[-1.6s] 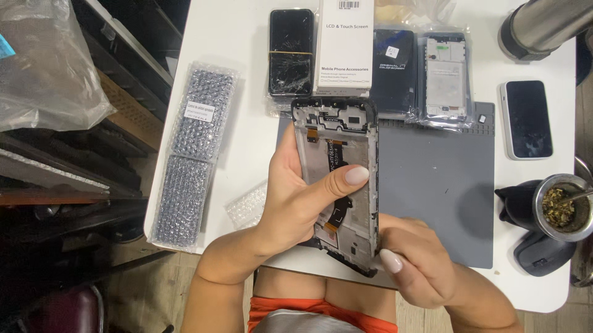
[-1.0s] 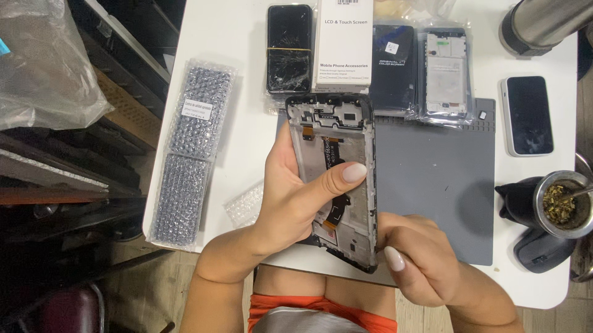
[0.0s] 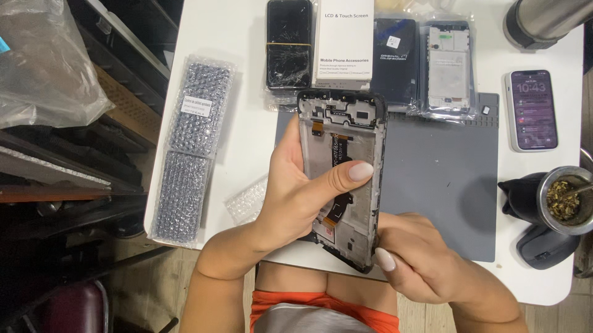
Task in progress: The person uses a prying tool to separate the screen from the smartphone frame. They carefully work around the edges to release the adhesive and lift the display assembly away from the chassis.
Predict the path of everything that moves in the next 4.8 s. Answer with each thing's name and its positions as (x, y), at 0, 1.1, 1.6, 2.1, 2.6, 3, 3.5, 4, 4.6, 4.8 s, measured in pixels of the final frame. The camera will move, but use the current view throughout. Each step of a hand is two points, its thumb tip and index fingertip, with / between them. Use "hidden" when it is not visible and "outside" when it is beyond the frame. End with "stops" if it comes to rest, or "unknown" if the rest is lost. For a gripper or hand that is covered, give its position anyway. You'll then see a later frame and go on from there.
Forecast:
smartphone frame with display and flex cable: (341, 178) (328, 167) (334, 162) (340, 159) (335, 162) (334, 161) (334, 161) (340, 159) (348, 163) (347, 163)
left hand: (365, 164)/(343, 117) (360, 161)/(322, 110) (366, 151)/(334, 105) (366, 139)/(343, 97) (359, 141)/(340, 102) (360, 142)/(338, 100) (356, 142)/(337, 99) (363, 141)/(343, 106) (371, 144)/(352, 111) (370, 144)/(351, 111)
right hand: (385, 253)/(391, 261) (373, 235)/(385, 243) (375, 233)/(394, 248) (378, 236)/(403, 249) (402, 242)/(408, 247) (385, 240)/(390, 244) (393, 240)/(383, 235) (394, 234)/(388, 240) (393, 240)/(399, 240) (392, 242)/(398, 241)

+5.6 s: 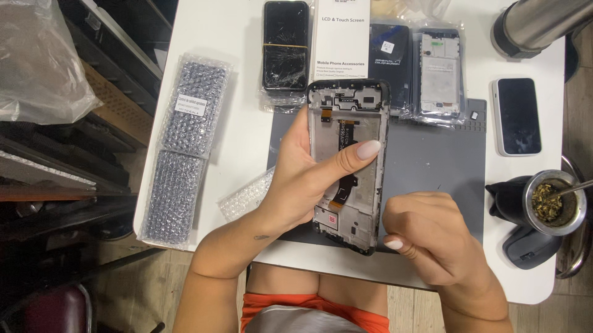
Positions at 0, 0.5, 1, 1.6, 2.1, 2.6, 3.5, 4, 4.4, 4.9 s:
smartphone frame with display and flex cable: (347, 166) (349, 166) (341, 156) (344, 163) (344, 161) (341, 161) stops
thin metal prying tool: hidden hidden hidden hidden (389, 228) (394, 224) (390, 233) (391, 232) (391, 231) (368, 224)
left hand: (371, 147)/(350, 112) (373, 149)/(352, 109) (366, 135)/(343, 101) (368, 143)/(347, 109) (370, 143)/(347, 103) (367, 141)/(345, 102) (368, 140)/(343, 98) (367, 142)/(344, 104) (366, 141)/(341, 99) (366, 141)/(341, 99)
right hand: (393, 238)/(401, 241) (388, 240)/(398, 240) (390, 260)/(397, 265) (392, 238)/(396, 240) (382, 230)/(390, 225) (395, 227)/(394, 228) (377, 233)/(387, 224) (399, 220)/(421, 247) (383, 230)/(389, 232) (377, 231)/(386, 227)

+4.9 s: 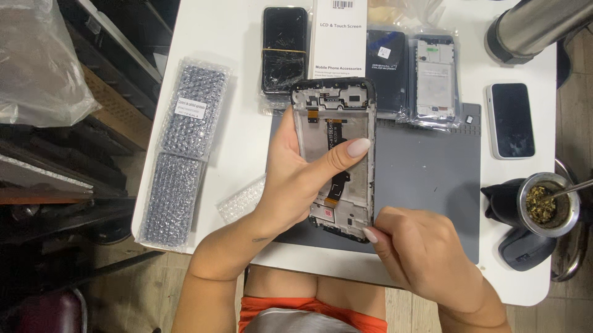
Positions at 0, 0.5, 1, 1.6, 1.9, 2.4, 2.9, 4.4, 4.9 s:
smartphone frame with display and flex cable: (335, 160) (338, 163) (345, 170) (342, 176) (344, 174) (347, 173) (346, 178) stops
thin metal prying tool: (365, 225) (382, 220) (401, 214) (401, 220) (400, 220) (402, 229) stops
left hand: (363, 142)/(339, 102) (364, 145)/(342, 107) (370, 158)/(350, 114) (367, 167)/(333, 118) (367, 164)/(336, 119) (366, 155)/(344, 122) (368, 166)/(341, 125) (368, 169)/(336, 123) (368, 173)/(337, 129)
right hand: (374, 231)/(383, 228) (393, 216)/(415, 241) (395, 221)/(393, 229) (406, 223)/(402, 233) (405, 222)/(405, 236) (415, 227)/(405, 239) (414, 224)/(407, 240) (405, 228)/(409, 243) (414, 227)/(410, 244)

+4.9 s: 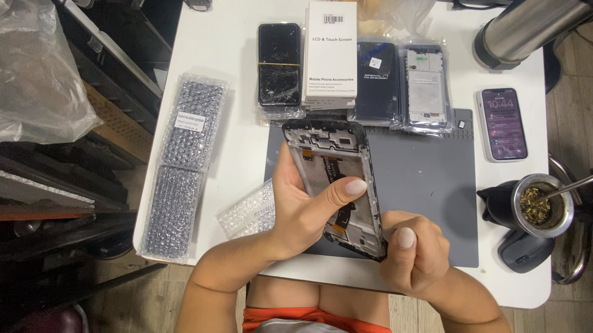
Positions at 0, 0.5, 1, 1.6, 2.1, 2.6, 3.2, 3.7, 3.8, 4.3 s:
thin metal prying tool: (393, 232) (391, 233) (393, 234) (393, 237) (393, 239) (392, 241) (387, 246) (393, 248) (392, 246) (421, 237)
left hand: (359, 180)/(328, 139) (355, 179)/(325, 136) (359, 181)/(330, 140) (362, 186)/(332, 144) (361, 189)/(331, 145) (360, 186)/(334, 150) (365, 192)/(340, 148) (362, 187)/(338, 146) (362, 184)/(340, 147) (356, 176)/(336, 146)
right hand: (406, 231)/(405, 248) (407, 230)/(399, 246) (407, 231)/(403, 246) (406, 234)/(402, 253) (405, 238)/(402, 255) (406, 239)/(402, 254) (397, 248)/(399, 258) (407, 247)/(408, 257) (406, 244)/(407, 256) (437, 234)/(426, 248)

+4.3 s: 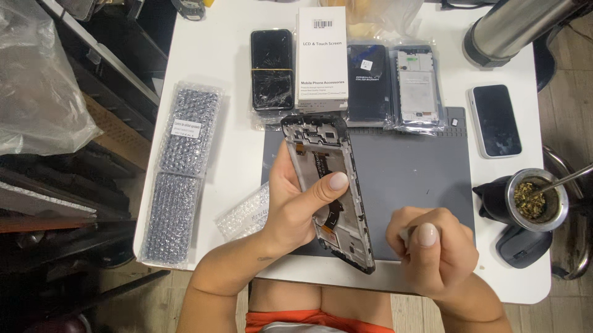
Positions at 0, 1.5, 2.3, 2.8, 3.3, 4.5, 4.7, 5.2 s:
smartphone frame with display and flex cable: (325, 189) (316, 181) (315, 181) (316, 181) (317, 181) (321, 180) (317, 180) (312, 181)
thin metal prying tool: (410, 233) (390, 240) (388, 241) hidden hidden (399, 212) (393, 219) (390, 232)
left hand: (343, 175)/(324, 146) (331, 163)/(309, 127) (331, 163)/(307, 128) (335, 163)/(306, 125) (339, 163)/(310, 127) (340, 165)/(314, 132) (336, 164)/(308, 128) (335, 169)/(300, 128)
right hand: (424, 229)/(415, 243) (381, 240)/(391, 260) (381, 242)/(387, 256) (386, 234)/(398, 249) (375, 237)/(394, 248) (398, 215)/(394, 232) (388, 225)/(388, 236) (383, 232)/(388, 242)

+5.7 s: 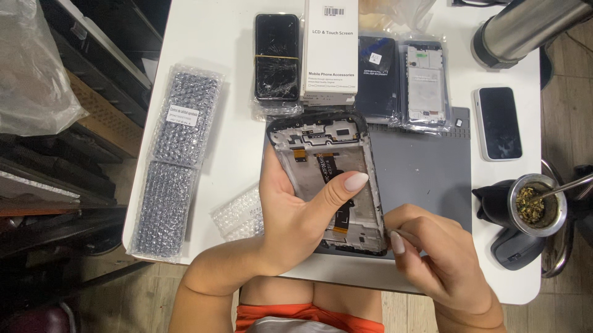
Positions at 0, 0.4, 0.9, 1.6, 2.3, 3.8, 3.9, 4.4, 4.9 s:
smartphone frame with display and flex cable: (329, 183) (331, 182) (332, 183) (339, 184) (335, 188) (355, 202) (357, 203) (367, 212) (371, 216)
thin metal prying tool: (405, 236) (410, 234) (417, 232) (413, 236) (408, 241) (416, 241) (416, 241) (426, 250) (427, 252)
left hand: (357, 173)/(317, 123) (359, 173)/(318, 124) (358, 171)/(320, 122) (366, 174)/(328, 123) (361, 175)/(329, 129) (384, 192)/(356, 145) (385, 196)/(360, 150) (394, 209)/(372, 162) (399, 218)/(372, 170)
right hand: (397, 239)/(406, 249) (389, 234)/(389, 233) (406, 232)/(413, 252) (393, 237)/(390, 235) (397, 244)/(404, 254) (408, 245)/(408, 253) (407, 246)/(409, 251) (419, 255)/(415, 262) (421, 256)/(414, 263)

